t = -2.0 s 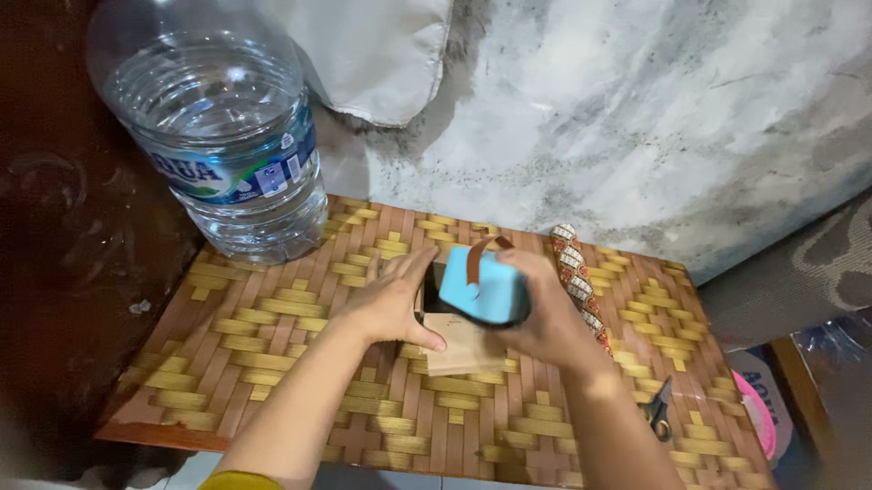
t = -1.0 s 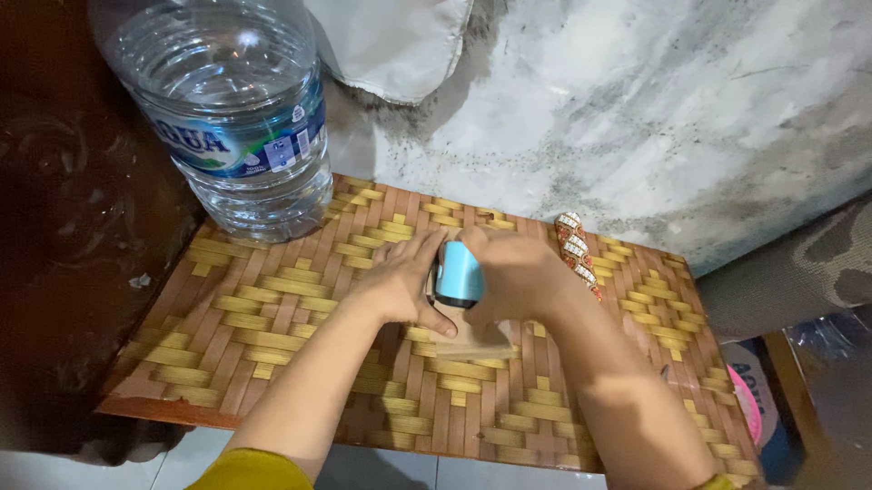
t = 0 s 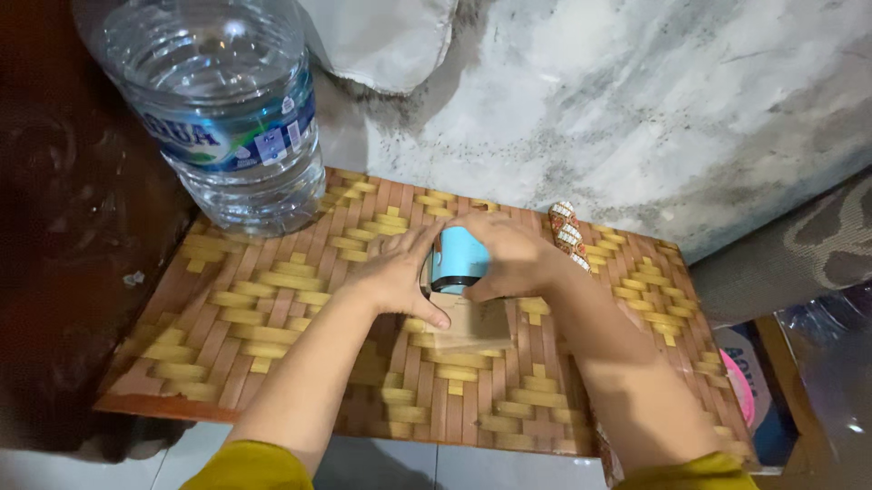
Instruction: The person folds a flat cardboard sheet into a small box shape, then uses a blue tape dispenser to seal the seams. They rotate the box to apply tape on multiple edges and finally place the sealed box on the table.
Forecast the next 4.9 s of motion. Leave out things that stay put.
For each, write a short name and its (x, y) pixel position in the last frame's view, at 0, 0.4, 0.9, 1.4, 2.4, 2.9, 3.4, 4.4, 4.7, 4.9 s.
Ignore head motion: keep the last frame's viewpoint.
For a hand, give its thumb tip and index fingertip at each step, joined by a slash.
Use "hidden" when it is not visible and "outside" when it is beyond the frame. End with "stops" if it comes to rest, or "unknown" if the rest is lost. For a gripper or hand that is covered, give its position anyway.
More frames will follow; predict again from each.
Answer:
light blue case with brown strap: (463, 260) (476, 260) (473, 268) (472, 266) (472, 259) (464, 273) (472, 281) (468, 275) (461, 290) (461, 290)
small cardboard box: (463, 301) (464, 305) (464, 309) (467, 304) (467, 276) (463, 279) (469, 277) (465, 270) (456, 277) (462, 291)
left hand: (440, 332)/(436, 218) (438, 333)/(433, 221) (441, 339)/(442, 223) (446, 335)/(442, 222) (443, 282)/(431, 214) (450, 277)/(417, 211) (450, 281)/(388, 204) (453, 277)/(437, 264) (404, 252)/(395, 220) (436, 334)/(435, 272)
right hand: (475, 296)/(449, 231) (483, 303)/(496, 230) (487, 317)/(480, 233) (475, 309)/(466, 241) (475, 301)/(478, 227) (459, 289)/(471, 229) (467, 283)/(505, 206) (474, 282)/(506, 242) (547, 279)/(550, 260) (511, 306)/(507, 300)

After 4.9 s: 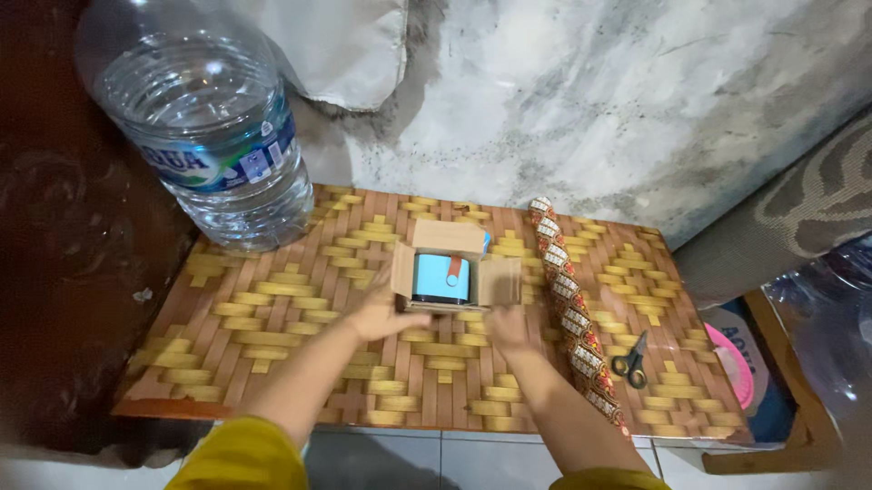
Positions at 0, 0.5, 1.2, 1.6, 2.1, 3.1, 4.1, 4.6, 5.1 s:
small cardboard box: (444, 276) (442, 281) (446, 283) (445, 284) (445, 285) (442, 296) (394, 258) stops
blue tape dispenser: (486, 242) (486, 242) (486, 242) (486, 242) (486, 242) (486, 242) (486, 242) (470, 232) (465, 242)
left hand: (424, 319)/(417, 261) (429, 296)/(415, 258) (440, 317)/(433, 270) (436, 290)/(436, 273) (436, 283)/(402, 245) (440, 317)/(445, 279) (391, 273)/(381, 243) (397, 274)/(392, 243) (397, 272)/(393, 239)
right hand: (494, 289)/(490, 284) (473, 300)/(492, 252) (468, 306)/(457, 280) (466, 287)/(459, 280) (461, 280)/(467, 247) (452, 311)/(455, 277) (483, 271)/(488, 262) (465, 271)/(471, 264) (465, 277)/(470, 265)

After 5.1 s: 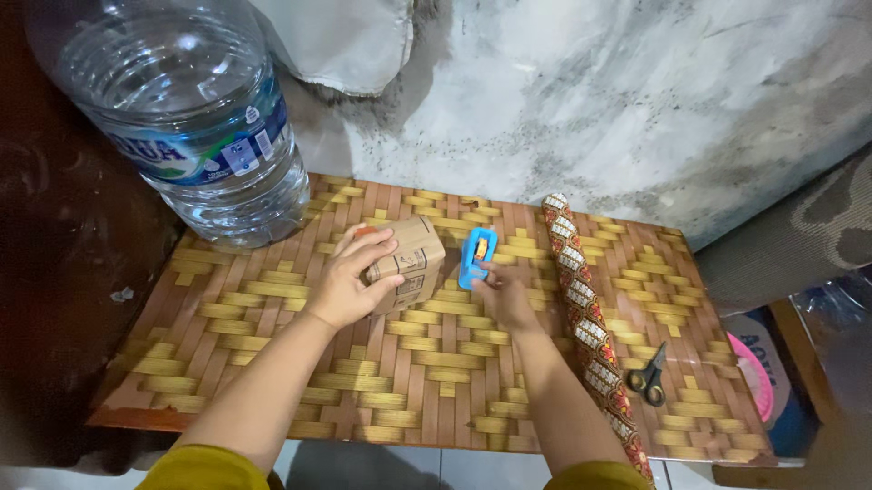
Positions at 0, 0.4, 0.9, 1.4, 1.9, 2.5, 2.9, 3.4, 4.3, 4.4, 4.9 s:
small cardboard box: (403, 263) (432, 269) (441, 271) stops
left hand: (401, 281)/(397, 243) (423, 296)/(418, 262) (433, 302)/(432, 274) (434, 299)/(431, 268) (433, 301)/(432, 269) (437, 300)/(436, 271) (438, 299)/(436, 270) (440, 301)/(438, 272) (439, 308)/(414, 259) stops
right hand: (475, 281)/(480, 267) (488, 282)/(493, 270) (499, 264)/(500, 266) (508, 277)/(499, 279) (497, 286)/(499, 300) (479, 270)/(494, 239) (475, 267)/(489, 254) (461, 266)/(486, 277) (502, 263)/(497, 267) (503, 265)/(500, 269) (516, 259)/(510, 266)

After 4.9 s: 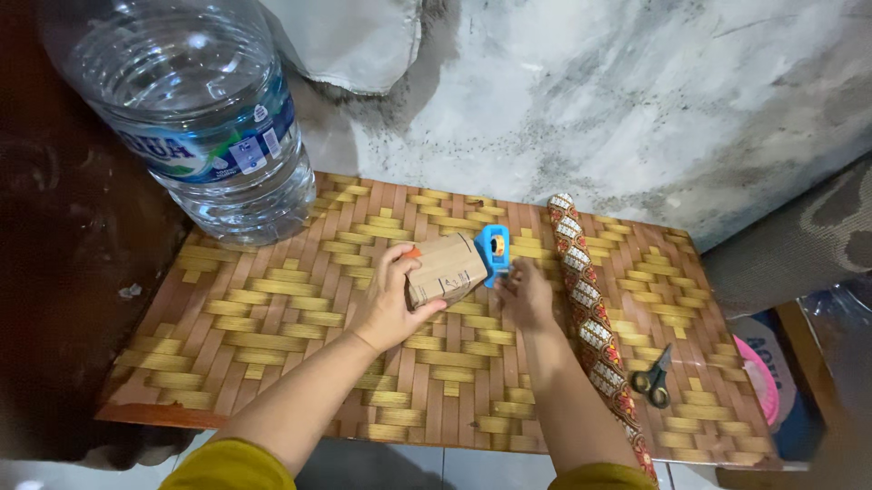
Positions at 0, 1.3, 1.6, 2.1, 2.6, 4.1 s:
small cardboard box: (444, 269) (436, 268) (437, 265) (438, 265) (442, 265) (352, 251)
blue tape dispenser: (493, 255) (493, 255) (493, 255) (493, 255) (493, 255) (638, 291)
left hand: (442, 307)/(415, 263) (437, 301)/(422, 271) (438, 298)/(421, 255) (441, 304)/(431, 271) (431, 306)/(427, 263) (383, 261)/(328, 218)
right hand: (519, 260)/(513, 267) (445, 283)/(455, 241) (450, 279)/(455, 263) (442, 278)/(456, 277) (440, 294)/(465, 296) (637, 299)/(665, 305)

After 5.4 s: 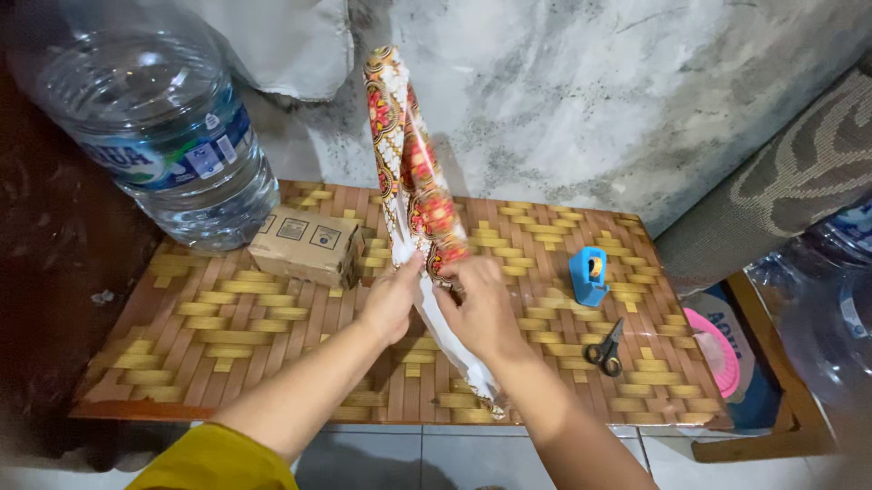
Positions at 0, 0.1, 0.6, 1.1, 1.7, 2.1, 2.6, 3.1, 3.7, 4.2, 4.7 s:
long roll of batik wrapping paper: (425, 231) (425, 230) (450, 243) (455, 246) (456, 248) (423, 252) (421, 265) (390, 264) (344, 282) (387, 323) (386, 263)
small sheet of batik wrapping paper: hidden hidden (459, 236) (461, 243) (462, 243) (458, 253) (478, 254) (530, 257) (583, 265) (459, 271) (459, 271)
left hand: (419, 255)/(431, 250) (413, 253)/(426, 249) (406, 246)/(419, 241) (403, 238)/(415, 236) (383, 232)/(395, 232) (399, 235)/(414, 237) (389, 233)/(403, 239) (324, 216)/(332, 222) (330, 214)/(336, 210) (396, 324)/(364, 266) (384, 275)/(380, 245)
right hand: (438, 289)/(444, 270) (436, 291)/(453, 265) (486, 271)/(530, 218) (496, 265)/(517, 242) (544, 249)/(556, 241) (460, 276)/(474, 240) (490, 267)/(491, 260) (590, 259)/(588, 254) (614, 258)/(611, 254) (527, 285)/(537, 274) (444, 272)/(451, 249)

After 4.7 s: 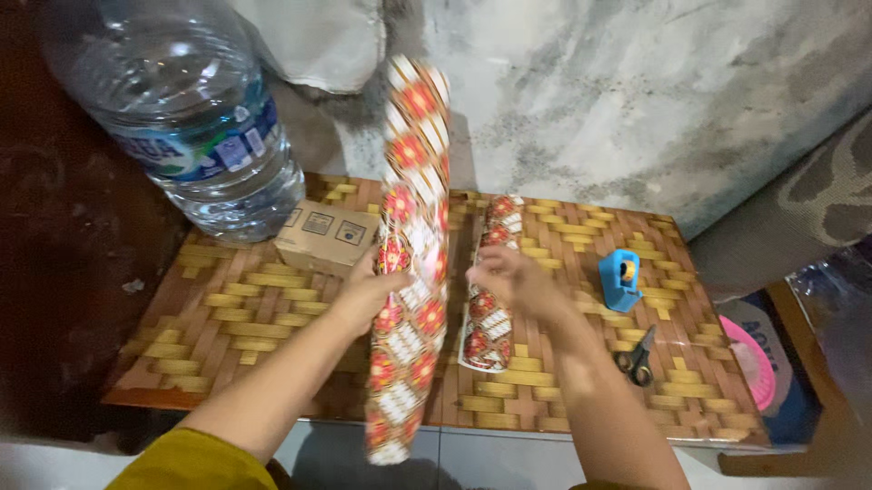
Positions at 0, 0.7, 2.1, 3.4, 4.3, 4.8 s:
long roll of batik wrapping paper: (410, 265) (273, 182) (76, 173) (124, 287) stops
small sheet of batik wrapping paper: (492, 283) (492, 283) (492, 283) (488, 284) (481, 251) (486, 248)
left hand: (408, 277)/(404, 246) (332, 194)/(315, 184) (122, 186)/(101, 190) (454, 313)/(433, 294) (464, 274)/(474, 290) (402, 247)/(406, 246)
right hand: (471, 277)/(477, 251) (419, 311)/(421, 262) (403, 349)/(403, 312) (497, 300)/(519, 252) (464, 308)/(479, 274) (575, 287)/(577, 276)

